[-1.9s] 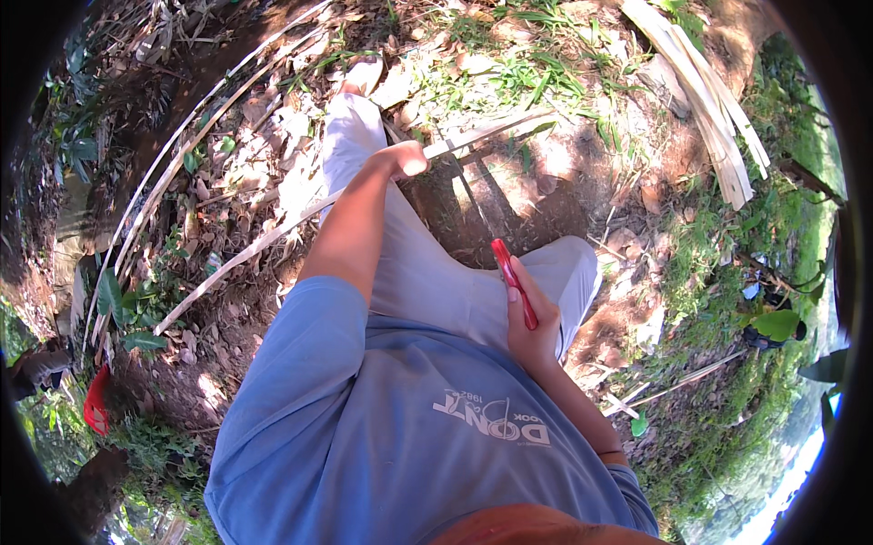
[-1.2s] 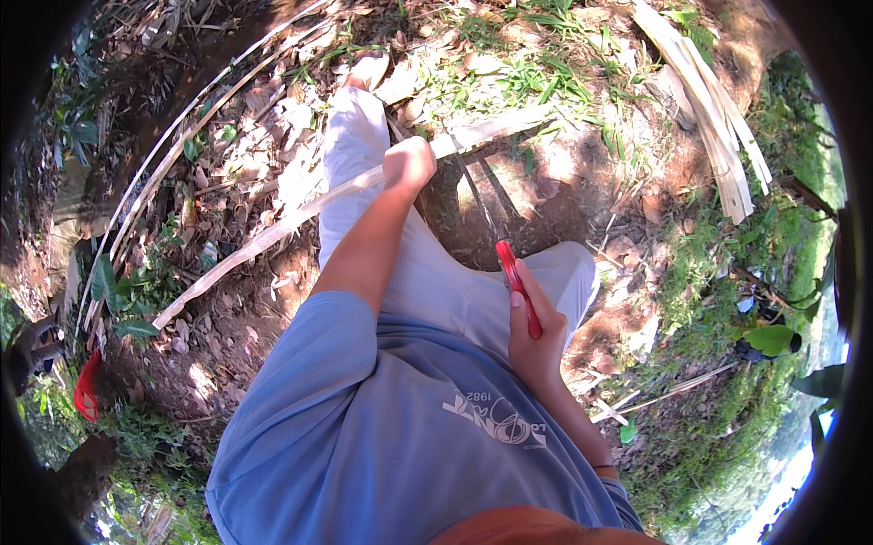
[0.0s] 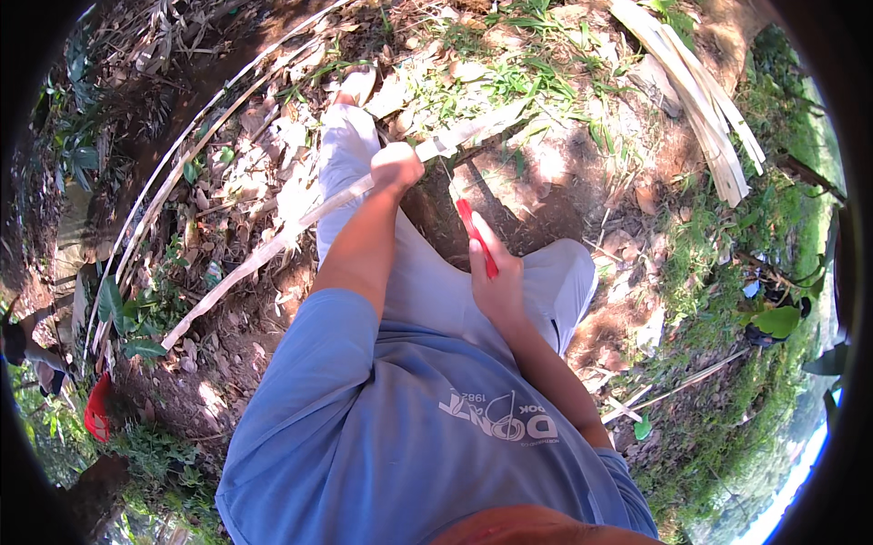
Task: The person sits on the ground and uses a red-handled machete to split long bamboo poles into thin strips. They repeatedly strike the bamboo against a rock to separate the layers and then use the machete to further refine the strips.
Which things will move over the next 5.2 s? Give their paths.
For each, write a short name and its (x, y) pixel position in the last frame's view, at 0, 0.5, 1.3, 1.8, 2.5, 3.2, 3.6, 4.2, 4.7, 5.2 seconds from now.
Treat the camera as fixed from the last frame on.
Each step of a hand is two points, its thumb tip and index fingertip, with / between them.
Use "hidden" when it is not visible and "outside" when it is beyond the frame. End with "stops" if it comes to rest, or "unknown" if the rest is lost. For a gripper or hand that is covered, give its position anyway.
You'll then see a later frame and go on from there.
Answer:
red-handled hand saw: (461, 203) (446, 130) (444, 136) (498, 238) (495, 234) (460, 168) (487, 215) (462, 190) (471, 197) (450, 162)
long bamboo strip: (337, 200) (342, 203) (332, 208) (334, 208) (315, 224) (327, 213) (336, 207) (340, 206) (332, 212) (325, 215)
left hand: (422, 161)/(416, 162) (426, 169)/(422, 170) (429, 167)/(421, 167) (424, 170)/(416, 169) (436, 175)/(432, 173) (429, 170)/(425, 166) stops
right hand: (482, 244)/(486, 218) (452, 158)/(457, 140) (458, 167)/(461, 146) (513, 285)/(516, 256) (525, 281)/(527, 253) (480, 210)/(482, 191) (507, 261)/(509, 234) (476, 227)/(481, 204) (491, 243)/(495, 216) (474, 203)/(475, 181)

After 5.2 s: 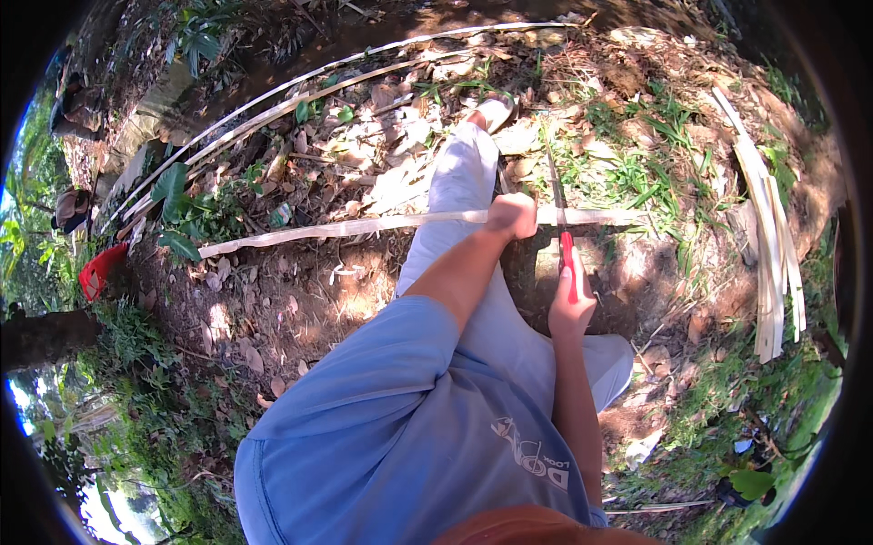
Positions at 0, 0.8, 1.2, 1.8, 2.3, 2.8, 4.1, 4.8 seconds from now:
red-handled hand saw: (563, 226) (585, 283) (579, 283) (574, 279) (567, 200) (573, 293) (559, 189) (566, 249)
right hand: (569, 271)/(577, 252) (592, 335)/(600, 314) (606, 331)/(610, 310) (576, 325)/(585, 302) (565, 231)/(576, 212) (573, 342)/(583, 319) (564, 213)/(571, 198) (577, 283)/(583, 267)

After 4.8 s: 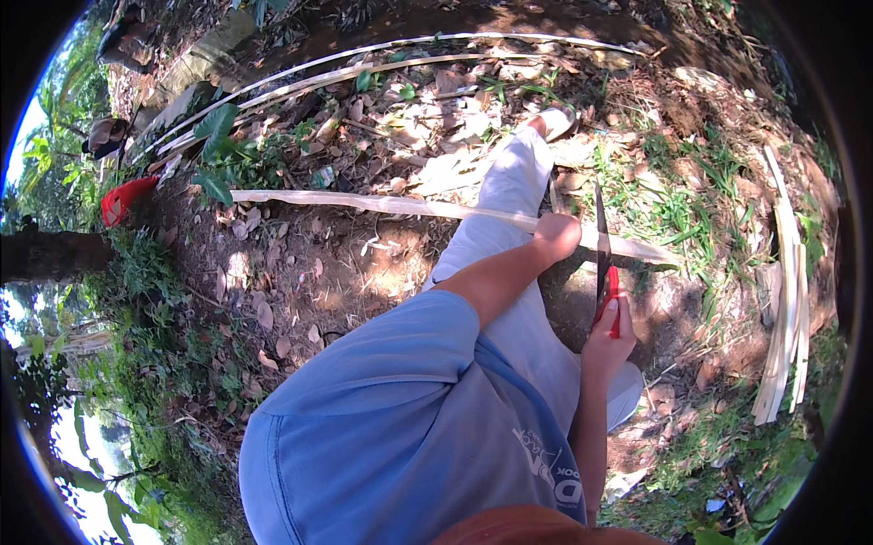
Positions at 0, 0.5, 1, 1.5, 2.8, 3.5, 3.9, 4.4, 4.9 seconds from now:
red-handled hand saw: (607, 267) (595, 283) (609, 229) (596, 342) (594, 321) (597, 327) (598, 323) (598, 320) (607, 344)
long bamboo strip: (460, 211) (452, 206) (472, 209) (472, 208) (425, 197) (540, 206) (543, 208) (524, 208) (487, 218)
left hand: (567, 236)/(565, 236) (564, 238)/(565, 232) (565, 237)/(562, 238) (560, 231)/(554, 227) (541, 213)/(536, 209) (542, 213)/(537, 206) (543, 214)/(538, 207) (554, 229)/(549, 213) (578, 249)/(570, 238)
right hand: (612, 302)/(618, 288) (596, 331)/(606, 313) (605, 257)/(615, 243) (583, 387)/(602, 363) (564, 356)/(592, 331) (566, 360)/(585, 337) (565, 352)/(593, 330) (569, 363)/(598, 340) (584, 388)/(610, 367)

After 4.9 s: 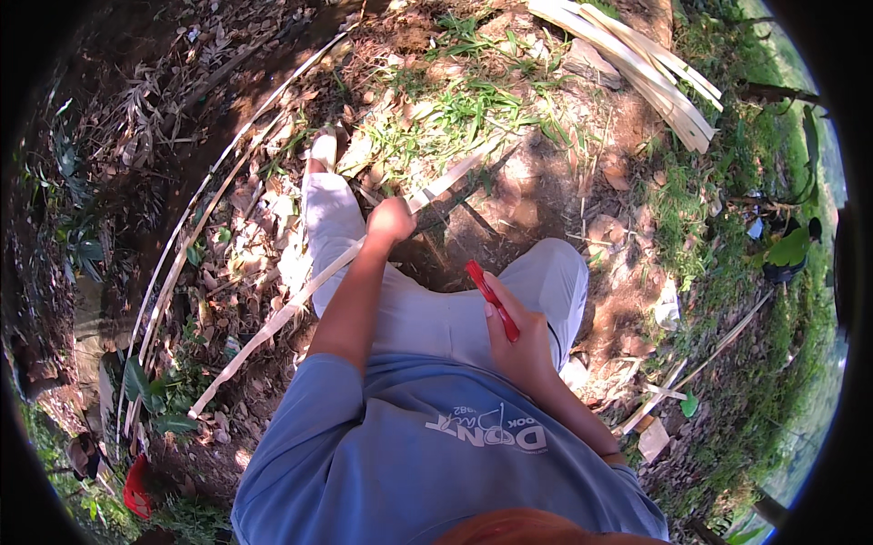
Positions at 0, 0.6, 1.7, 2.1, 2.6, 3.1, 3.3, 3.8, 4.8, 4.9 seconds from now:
red-handled hand saw: (468, 264) (461, 255) (470, 229) (448, 219) (415, 167) (417, 180) (417, 189) (420, 187) (520, 269) (511, 248)
long bamboo strip: (336, 266) (330, 267) (331, 266) (324, 271) (324, 272) (325, 274) (324, 273) (321, 272) (324, 265) (318, 270)
left hand: (416, 214)/(404, 213) (408, 209)/(401, 211) (409, 214)/(396, 218) (403, 217)/(399, 218) (410, 212)/(402, 213) (407, 216)/(402, 215) (406, 216)/(400, 216) (413, 210)/(405, 206) (404, 204)/(394, 206) (402, 201)/(387, 199)
right hand: (488, 312)/(491, 276) (485, 301)/(484, 268) (488, 265)/(484, 237) (476, 255)/(475, 226) (439, 190)/(436, 172) (440, 202)/(438, 186) (435, 213)/(434, 193) (439, 209)/(435, 190) (552, 330)/(551, 295) (543, 306)/(542, 272)

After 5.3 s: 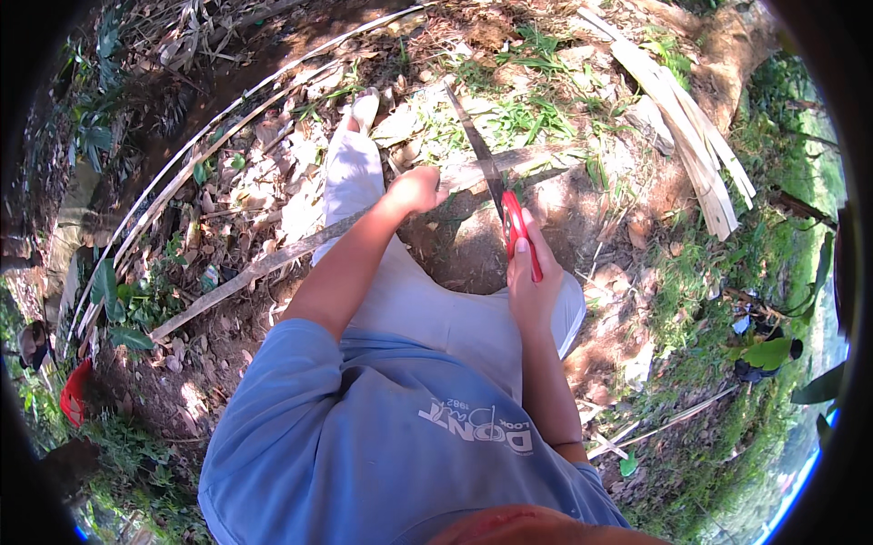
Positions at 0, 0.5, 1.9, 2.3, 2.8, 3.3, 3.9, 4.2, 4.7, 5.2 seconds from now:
red-handled hand saw: (502, 193) (470, 166) (452, 212) (504, 286) (516, 273) (496, 253) (450, 175) (444, 174) (456, 176) (456, 174)
long bamboo strip: (338, 229) (333, 233) (317, 241) (333, 232) (334, 232) (333, 232) (332, 239) (336, 237) (331, 234) (325, 237)
left hand: (444, 194)/(429, 186) (445, 198)/(429, 184) (418, 207)/(410, 208) (437, 197)/(424, 196) (435, 207)/(423, 205) (434, 206)/(418, 206) (434, 213)/(421, 215) (426, 203)/(417, 200) (441, 209)/(427, 197) (438, 205)/(429, 201)
right hand: (518, 243)/(524, 216) (487, 200)/(489, 177) (477, 251)/(481, 227) (526, 338)/(530, 308) (531, 325)/(537, 297) (514, 299)/(517, 271) (458, 203)/(462, 182) (453, 208)/(459, 186) (464, 211)/(470, 188) (471, 205)/(473, 187)

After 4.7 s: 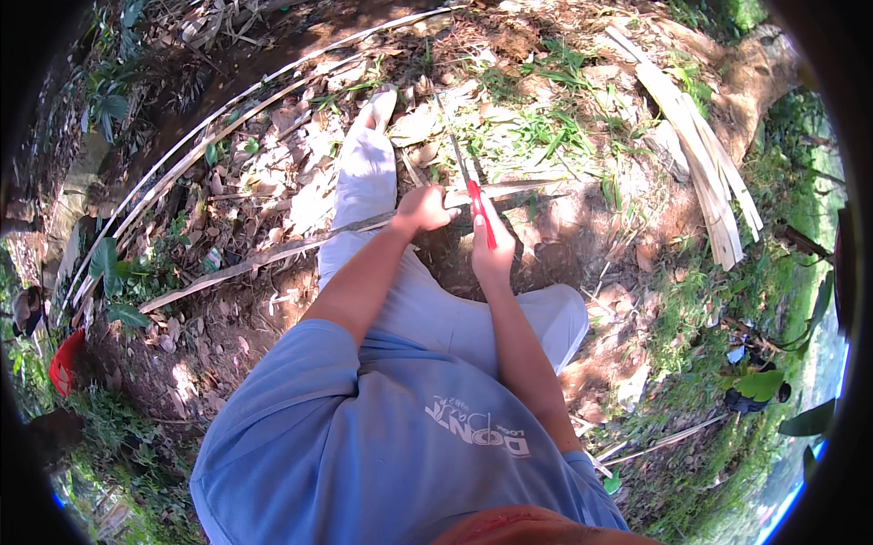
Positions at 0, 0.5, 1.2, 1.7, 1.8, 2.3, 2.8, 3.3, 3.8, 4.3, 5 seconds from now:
red-handled hand saw: (471, 183) (471, 181) (486, 257) (467, 206) (460, 186) (491, 276) (481, 241) (462, 194) (489, 247) (465, 205) (460, 267)
long bamboo strip: (338, 230) (332, 232) (335, 231) (340, 229) (334, 230) (343, 228) (341, 229) (333, 230) (345, 227) (341, 228) (289, 232)
left hand: (451, 213)/(438, 201) (449, 209)/(439, 204) (448, 207)/(441, 202) (450, 209)/(441, 203) (446, 207)/(436, 201) (445, 208)/(432, 207) (446, 209)/(434, 208) (435, 205)/(427, 203) (437, 207)/(431, 204) (435, 207)/(429, 200) (427, 194)/(420, 190)
right hand: (477, 219)/(484, 196) (484, 213)/(486, 195) (493, 305)/(502, 275) (472, 242)/(479, 217) (466, 223)/(472, 201) (495, 326)/(506, 294) (490, 284)/(497, 258) (474, 228)/(480, 206) (494, 294)/(503, 266) (471, 241)/(478, 219) (471, 298)/(478, 276)

